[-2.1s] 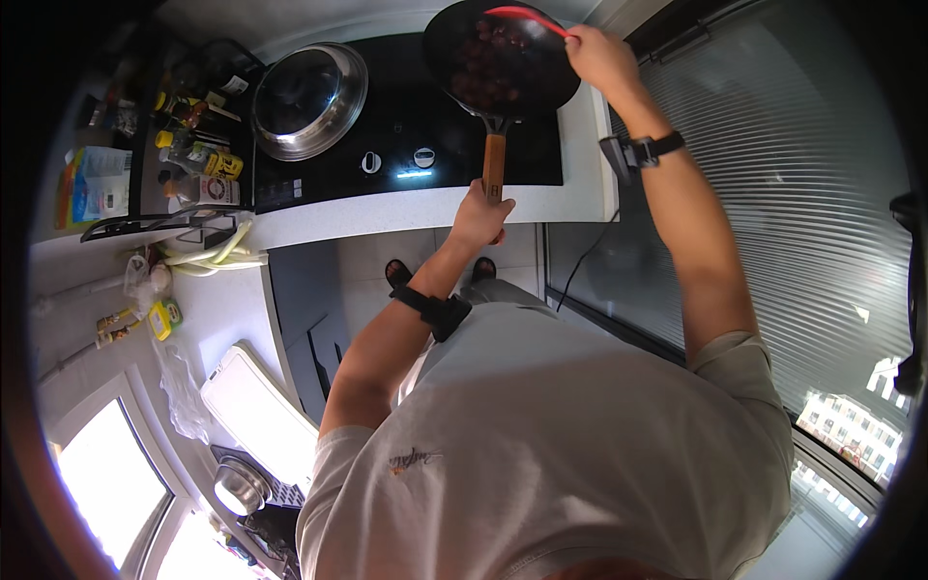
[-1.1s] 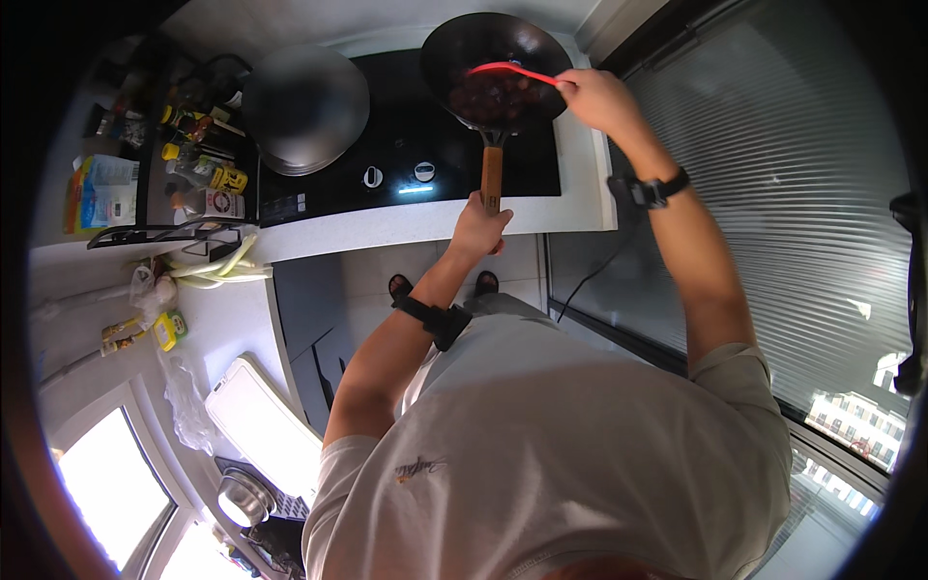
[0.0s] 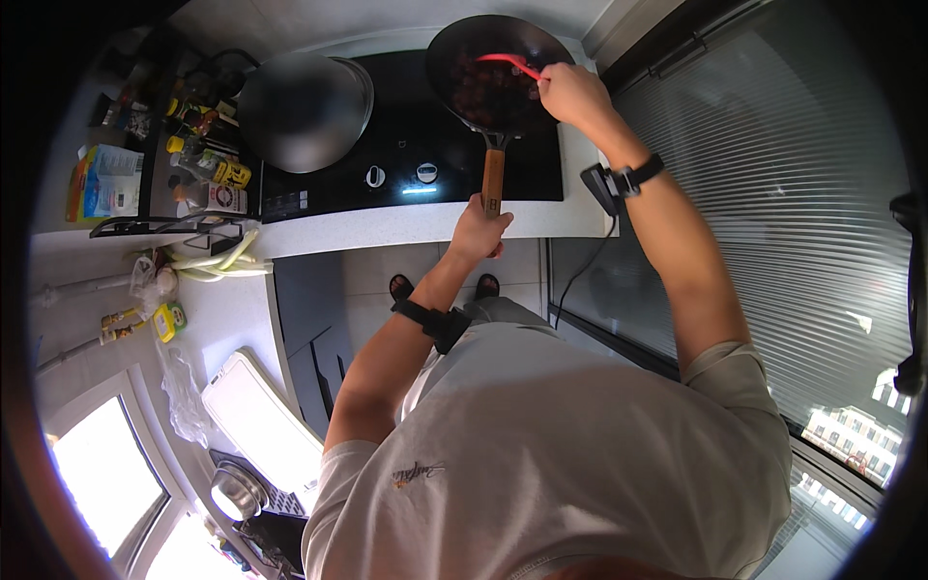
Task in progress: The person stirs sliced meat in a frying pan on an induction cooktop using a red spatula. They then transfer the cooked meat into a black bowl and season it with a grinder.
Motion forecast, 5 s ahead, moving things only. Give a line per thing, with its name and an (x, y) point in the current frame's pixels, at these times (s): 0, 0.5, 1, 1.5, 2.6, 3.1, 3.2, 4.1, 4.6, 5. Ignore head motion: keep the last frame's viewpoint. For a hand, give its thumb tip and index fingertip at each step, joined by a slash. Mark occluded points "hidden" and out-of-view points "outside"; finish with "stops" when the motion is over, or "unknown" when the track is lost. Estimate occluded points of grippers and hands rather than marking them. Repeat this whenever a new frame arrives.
red spatula: (522, 64) (590, 87) (532, 53) (507, 82) (505, 50) (568, 112) (557, 106) (532, 94) (542, 90) (545, 100)
right hand: (544, 82)/(546, 83) (629, 92)/(624, 89) (579, 63)/(579, 59) (555, 88)/(552, 84) (538, 63)/(538, 62) (616, 110)/(615, 110) (593, 108)/(592, 107) (589, 97)/(586, 98) (589, 97)/(587, 98) (581, 112)/(582, 114)

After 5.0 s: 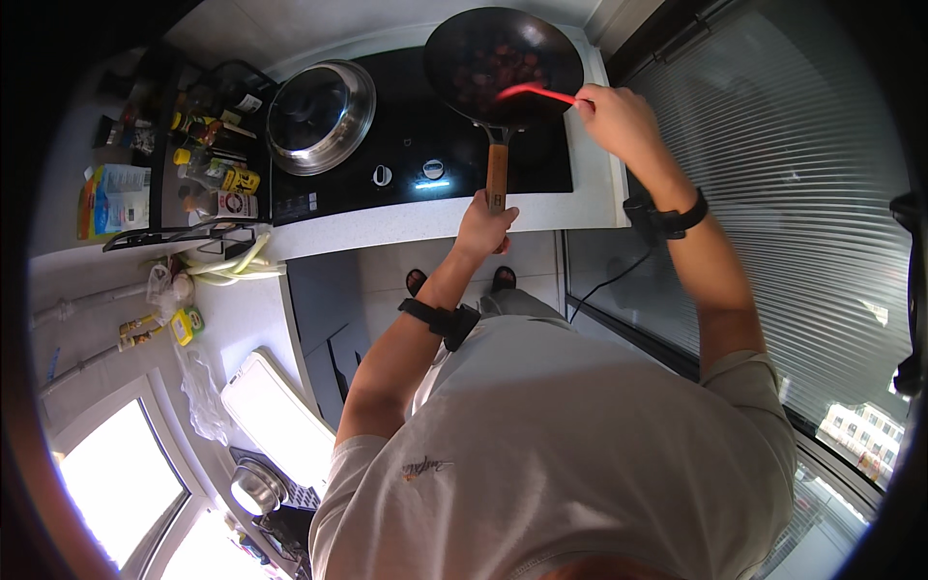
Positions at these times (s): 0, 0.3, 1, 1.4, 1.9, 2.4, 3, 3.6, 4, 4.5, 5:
red spatula: (545, 91) (549, 53) (532, 90) (579, 74) (540, 23) (568, 79) (570, 99) (548, 51) (498, 73) (532, 93) (510, 54)
left hand: (516, 210)/(496, 199) (516, 210)/(497, 200) (517, 211)/(498, 201) (516, 212)/(498, 199) (479, 184)/(483, 196) (445, 159)/(432, 181) (463, 165)/(441, 172) (522, 199)/(515, 196) (518, 195)/(509, 195) stops
right hand: (582, 102)/(585, 104) (597, 73)/(598, 73) (590, 91)/(588, 89) (615, 87)/(615, 82) (576, 47)/(576, 46) (621, 103)/(621, 99) (622, 134)/(622, 130) (585, 79)/(584, 77) (538, 79)/(536, 82) (565, 112)/(562, 109) (538, 75)/(539, 75)

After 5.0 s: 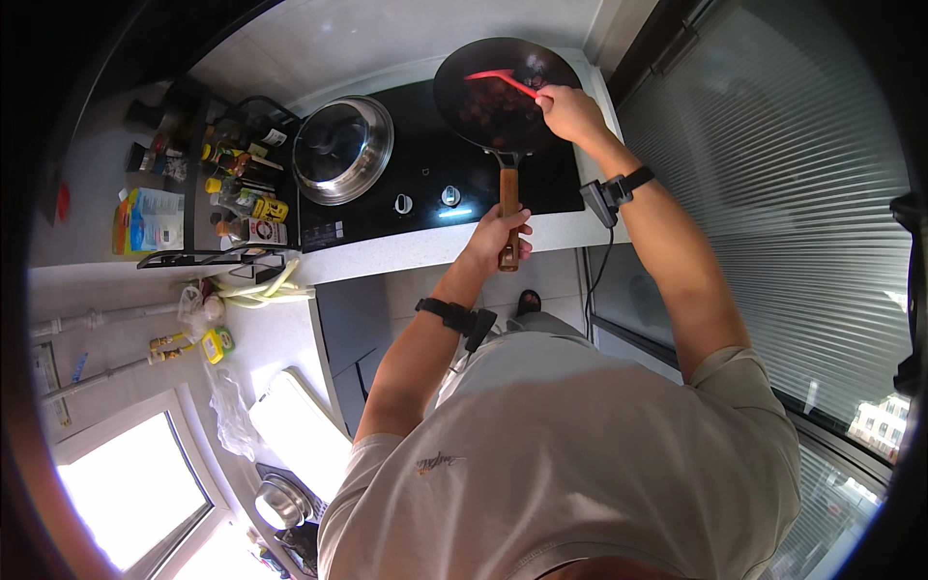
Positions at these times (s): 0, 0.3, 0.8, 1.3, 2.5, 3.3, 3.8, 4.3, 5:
black wok with wooden handle: (508, 96) (508, 95) (504, 114) (426, 260) (333, 526) (302, 515) (333, 555) outside outside
red spatula: (512, 81) (550, 103) (619, 89) (574, 106) (346, 497) (318, 447) (296, 507) (343, 571) outside
left hand: (527, 210)/(520, 211) (527, 205)/(521, 207) (499, 278)/(492, 271) (484, 462)/(475, 448) (452, 557)/(444, 551) (434, 521)/(427, 518) (458, 533)/(453, 530) (468, 568)/(466, 565) outside
right hand: (540, 99)/(541, 99) (601, 127)/(599, 124) (680, 161)/(673, 151) (708, 186)/(681, 170) (397, 509)/(379, 504) (355, 417)/(343, 412) (306, 481)/(298, 474) (341, 553)/(336, 546) (353, 577)/(358, 570)

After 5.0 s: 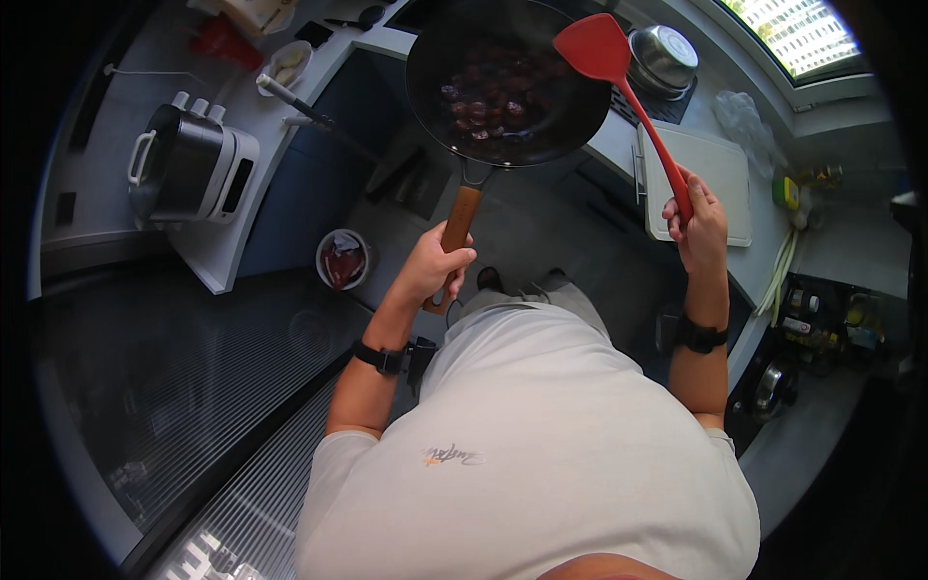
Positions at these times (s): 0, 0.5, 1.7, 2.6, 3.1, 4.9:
black wok with wooden handle: (508, 80) (480, 46) (444, 19) (442, 22) (463, 11) (355, 33)
red spatula: (632, 99) (569, 50) (460, 64) (406, 55) (427, 40) (335, 82)
white cutting board: (703, 177) (703, 177) (703, 177) (703, 177) (692, 187) (581, 106)
left hand: (476, 254)/(468, 242) (477, 208)/(467, 201) (420, 158)/(418, 154) (390, 149)/(389, 143) (400, 127)/(403, 124) (358, 191)/(355, 184)
right hand: (697, 176)/(672, 165) (635, 102)/(619, 95) (768, 174)/(660, 106) (495, 115)/(491, 96) (681, 242)/(675, 250) (664, 139)/(634, 126)

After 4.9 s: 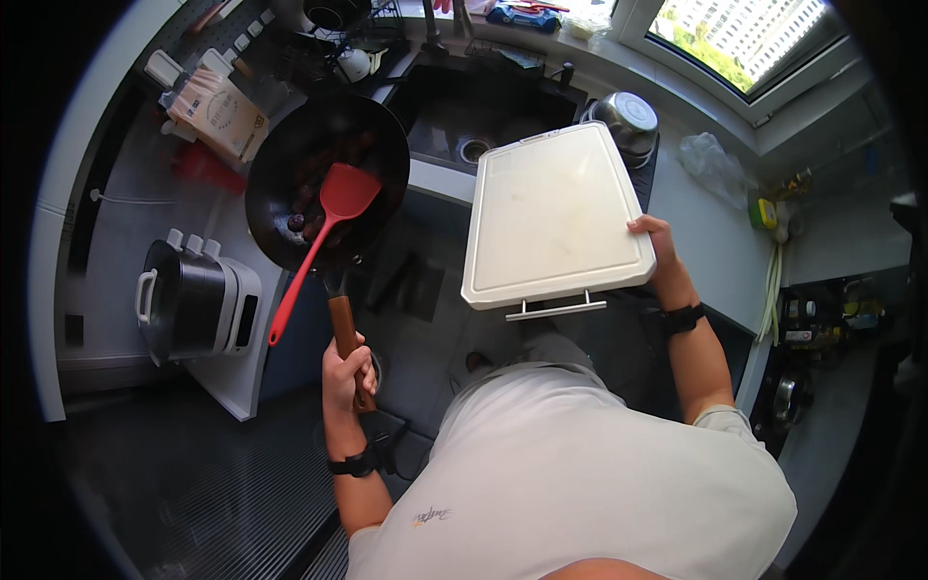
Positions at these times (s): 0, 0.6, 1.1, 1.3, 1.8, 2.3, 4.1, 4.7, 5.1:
black wok with wooden handle: (328, 184) (317, 146) (339, 137) (344, 132) (369, 137) (382, 191) (349, 167) (382, 177) (483, 155)
red spatula: (319, 239) (321, 194) (340, 179) (342, 177) (358, 186) (368, 244) (343, 202) (367, 216) (462, 197)
white cutting board: (555, 215) (482, 143) (473, 151) (477, 141) (491, 147) stops
black bowl: hidden hidden hidden hidden hidden hidden hidden (622, 208) (713, 238)
left hand: (364, 347)/(359, 339) (387, 291)/(380, 287) (401, 266)/(395, 264) (404, 265)/(397, 263) (395, 288)/(389, 283) (393, 346)/(389, 339) (383, 287)/(379, 285) (365, 332)/(365, 324) (459, 332)/(454, 323)
right hand: (639, 234)/(609, 223) (525, 138)/(510, 145) (504, 170)/(497, 180) (512, 173)/(507, 184) (542, 247)/(533, 242) (570, 219)/(566, 218) outside (640, 243)/(639, 232) (713, 265)/(709, 255)

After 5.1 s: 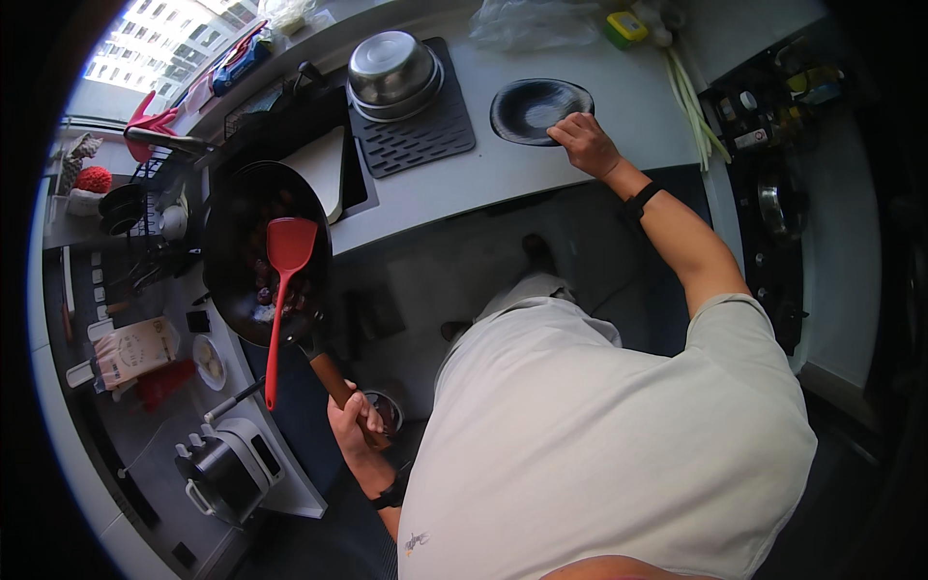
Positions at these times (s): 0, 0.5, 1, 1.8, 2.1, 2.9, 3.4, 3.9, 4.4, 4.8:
black wok with wooden handle: (267, 252) (363, 122) (466, 59) (496, 39) (495, 41) (512, 55) (527, 57) (559, 50) (563, 55) (556, 62)
red spatula: (280, 297) (372, 173) (453, 104) (468, 76) (462, 79) (482, 88) (578, 71) (623, 37) (643, 26) (617, 37)
black bowl: (541, 112) (576, 100) (583, 108) (582, 115) (584, 116) (600, 125) stops
left hand: (353, 393)/(350, 384) (457, 306)/(446, 301) (522, 240)/(503, 237) (495, 207)/(481, 200) (477, 206)/(466, 198) (496, 196)/(488, 197) (503, 199)/(498, 188) (545, 193)/(537, 184) (575, 200)/(564, 192) (567, 204)/(556, 196)
right hand: (564, 137)/(550, 131) (591, 126)/(581, 120) (598, 137)/(587, 128) (605, 148)/(592, 133) (606, 153)/(595, 132) (384, 159)/(416, 125) (620, 128)/(622, 109) (670, 59)/(668, 47) (680, 20)/(678, 13) (657, 23)/(649, 18)

